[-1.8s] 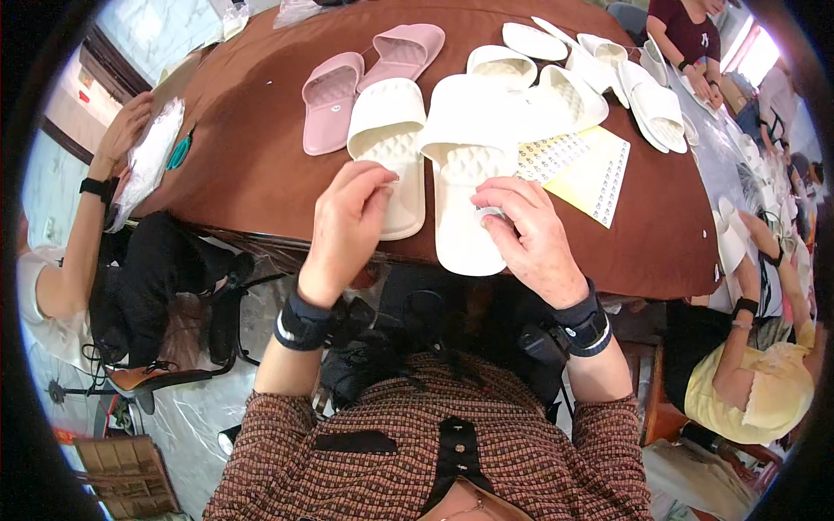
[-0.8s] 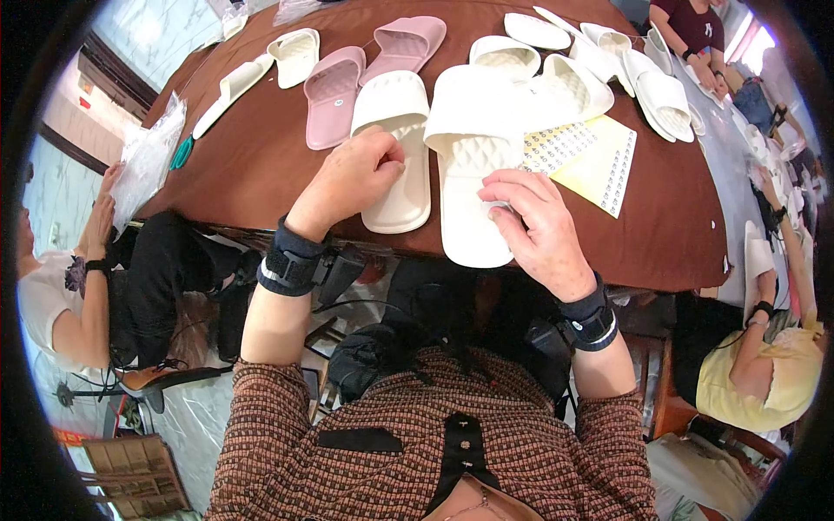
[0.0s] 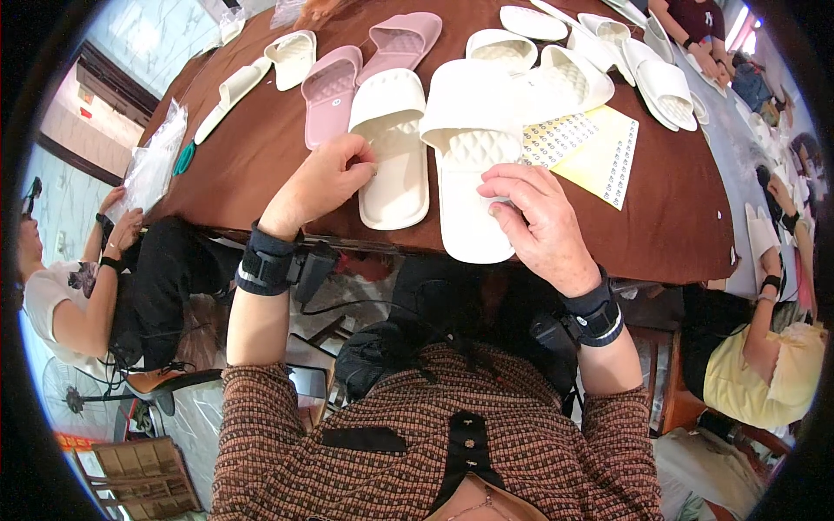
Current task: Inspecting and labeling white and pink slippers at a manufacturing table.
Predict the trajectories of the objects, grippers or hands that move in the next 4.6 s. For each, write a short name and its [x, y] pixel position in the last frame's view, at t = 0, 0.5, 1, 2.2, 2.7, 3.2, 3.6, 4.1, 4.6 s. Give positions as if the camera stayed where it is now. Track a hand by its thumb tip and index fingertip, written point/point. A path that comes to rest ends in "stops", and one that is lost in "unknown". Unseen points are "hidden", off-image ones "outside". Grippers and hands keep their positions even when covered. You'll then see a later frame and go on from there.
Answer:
left hand: [370, 169]/[367, 167] [374, 168]/[369, 163] [361, 171]/[363, 160] [368, 201]/[378, 173] [367, 195]/[379, 168] [372, 193]/[381, 170] [370, 196]/[378, 171] [355, 198]/[379, 170] [357, 201]/[379, 169]

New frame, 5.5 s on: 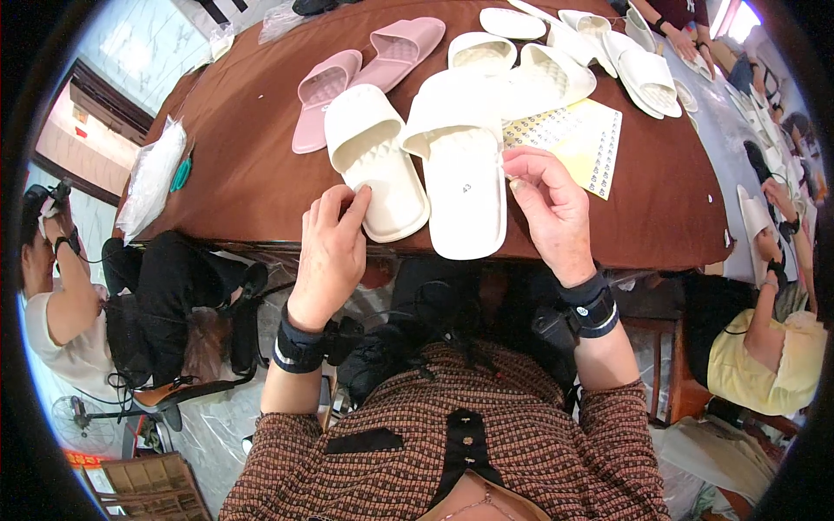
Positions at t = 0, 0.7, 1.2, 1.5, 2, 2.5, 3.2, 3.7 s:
smaller white slipper: [375, 160] [377, 161] [420, 175] [390, 176] [393, 179] [398, 184] [430, 184] [453, 195]
larger white slipper: [460, 162] [468, 157] [572, 123] [495, 135] [496, 156] [536, 128] [524, 165] [537, 176]
left hand: [349, 227]/[365, 194] [327, 138]/[329, 111] [356, 186]/[345, 148] [369, 207]/[352, 166] [326, 188]/[324, 169] [307, 206]/[306, 172] [349, 213]/[336, 162] [368, 228]/[376, 170]
right hand: [514, 183]/[509, 168] [499, 172]/[505, 117] [597, 163]/[605, 115] [504, 201]/[487, 185] [529, 125]/[540, 95] [609, 102]/[608, 91] [565, 155]/[560, 134] [565, 171]/[561, 153]

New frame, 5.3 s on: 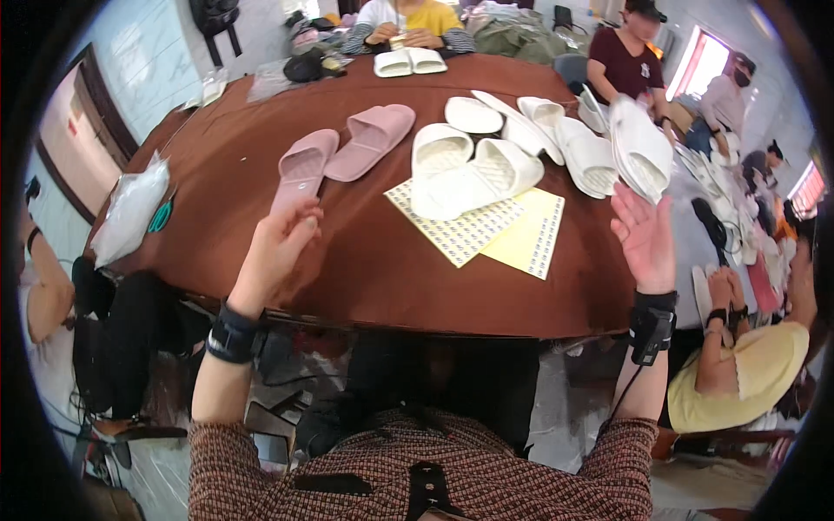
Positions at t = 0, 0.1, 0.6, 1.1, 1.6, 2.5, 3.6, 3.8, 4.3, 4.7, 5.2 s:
smaller white slipper: [641, 150] [660, 216] stops
larger white slipper: [645, 154] [663, 219] stops
smaller pink slipper: [302, 169] [302, 169] [304, 168] [272, 175] [236, 229] [410, 181] [397, 206] [385, 206] [364, 174] [357, 181] [354, 178]
larger pink slipper: [370, 141] [370, 141] [370, 141] [370, 141] [370, 141] [418, 333] [480, 236] [465, 221] [429, 163] [432, 158] [443, 153]
left hand: [310, 220]/[317, 206] [301, 202]/[299, 183] [320, 206]/[297, 180] [264, 227]/[262, 198] [280, 295]/[252, 246] [398, 334]/[364, 299] [382, 295]/[371, 259] [388, 290]/[373, 255] [372, 234]/[346, 196] [364, 227]/[355, 192] [361, 224]/[348, 187]
right hand: [661, 201]/[632, 190] [623, 204]/[600, 199] [589, 236]/[574, 232] [588, 240]/[574, 235] [589, 241]/[578, 234] [454, 314]/[447, 256] [492, 277]/[496, 246] [478, 252]/[481, 223] [445, 175]/[437, 147] [449, 180]/[440, 151] [458, 179]/[449, 153]

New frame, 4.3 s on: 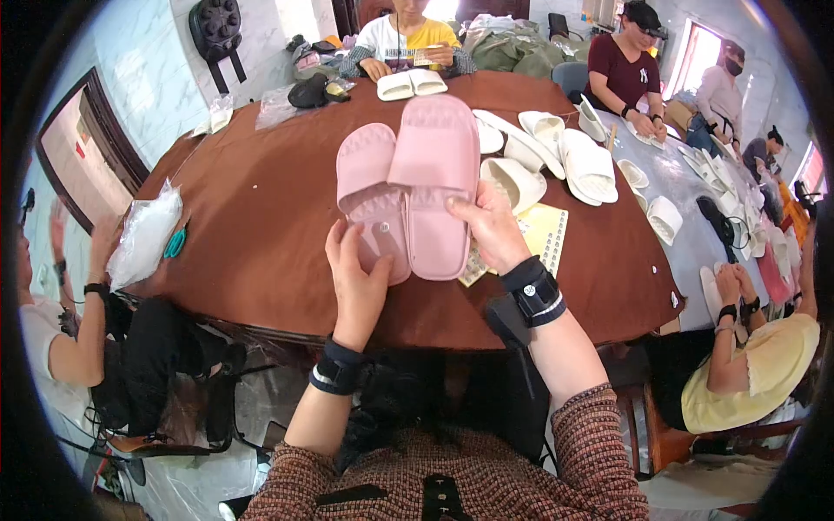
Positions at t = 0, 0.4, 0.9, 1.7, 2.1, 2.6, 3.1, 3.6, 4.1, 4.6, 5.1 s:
smaller pink slipper: [371, 202] [366, 206] [367, 200] [373, 208] [377, 221] [376, 216] [372, 210] [363, 194] [368, 200] [366, 220] [356, 255]
larger pink slipper: [435, 185] [438, 183] [445, 180] [446, 186] [447, 199] [448, 195] [447, 189] [447, 177] [448, 178] [441, 200] [427, 235]
left hand: [383, 257]/[356, 222] [375, 251]/[365, 218] [372, 249]/[358, 213] [368, 246]/[358, 211] [366, 246]/[363, 220] [365, 245]/[361, 216] [368, 246]/[359, 213] [367, 245]/[355, 213] [367, 245]/[355, 213] [360, 249]/[353, 218] [341, 273]/[324, 240]
right hand: [449, 198]/[441, 171] [454, 202]/[444, 175] [462, 201]/[452, 176] [463, 194]/[452, 174] [463, 191]/[452, 181] [460, 194]/[449, 180] [460, 197]/[451, 176] [458, 204]/[454, 172] [460, 202]/[455, 174] [458, 203]/[448, 180] [439, 221]/[432, 212]

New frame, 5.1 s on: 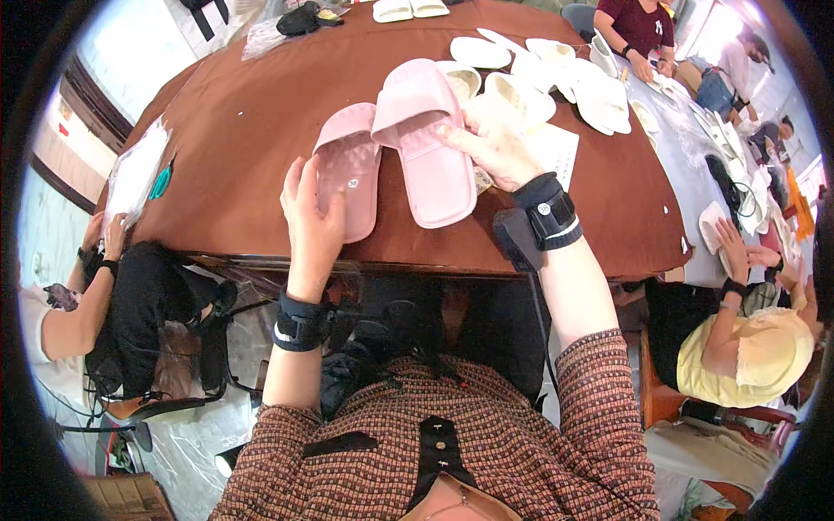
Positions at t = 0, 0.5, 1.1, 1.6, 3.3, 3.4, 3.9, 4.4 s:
larger pink slipper: [426, 142] [413, 147] [413, 151] [413, 152] hidden [413, 153] stops
left hand: [329, 190]/[312, 155] [419, 230]/[419, 191] stops
right hand: [439, 129]/[432, 122] [435, 141]/[440, 150] [567, 147]/[562, 138] [564, 156]/[557, 141] [564, 158]/[555, 138] [564, 158]/[555, 138] [566, 160]/[560, 142] [568, 148]/[553, 123]

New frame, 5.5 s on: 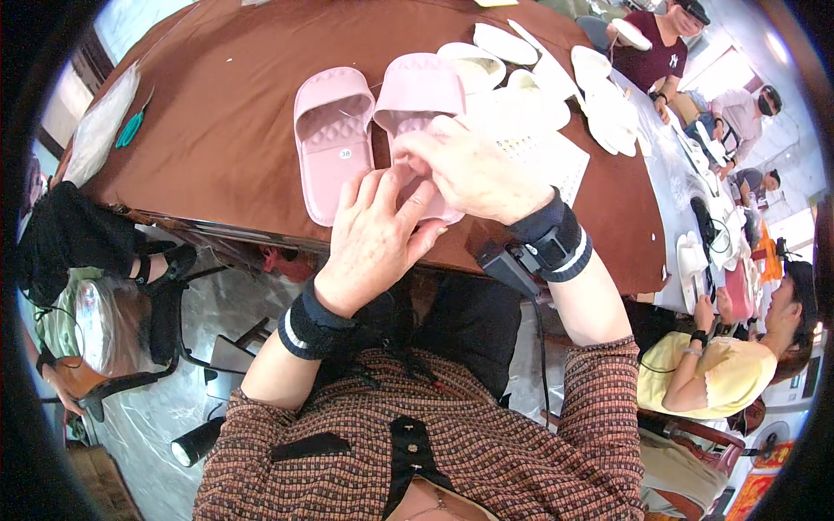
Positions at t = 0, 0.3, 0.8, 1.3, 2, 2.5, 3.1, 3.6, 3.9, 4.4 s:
small round size sticker: [475, 164] [439, 168] [442, 173] [441, 172] [439, 172] [441, 171] [441, 171] [441, 171] [441, 171] [428, 170]
left hand: [431, 228]/[431, 182] [429, 227]/[426, 185] [429, 226]/[424, 183] [428, 224]/[423, 183] [427, 225]/[423, 183] [426, 225]/[422, 184] [414, 222]/[417, 195] [290, 157]/[284, 140] [299, 164]/[291, 139] [323, 184]/[317, 156]
right hand: [423, 178]/[407, 153] [468, 162]/[443, 142] [471, 199]/[453, 174] [464, 195]/[443, 174] [473, 193]/[449, 169] [476, 198]/[462, 174] [466, 200]/[458, 178] [467, 194]/[468, 176] [450, 196]/[462, 166] [419, 202]/[434, 153]

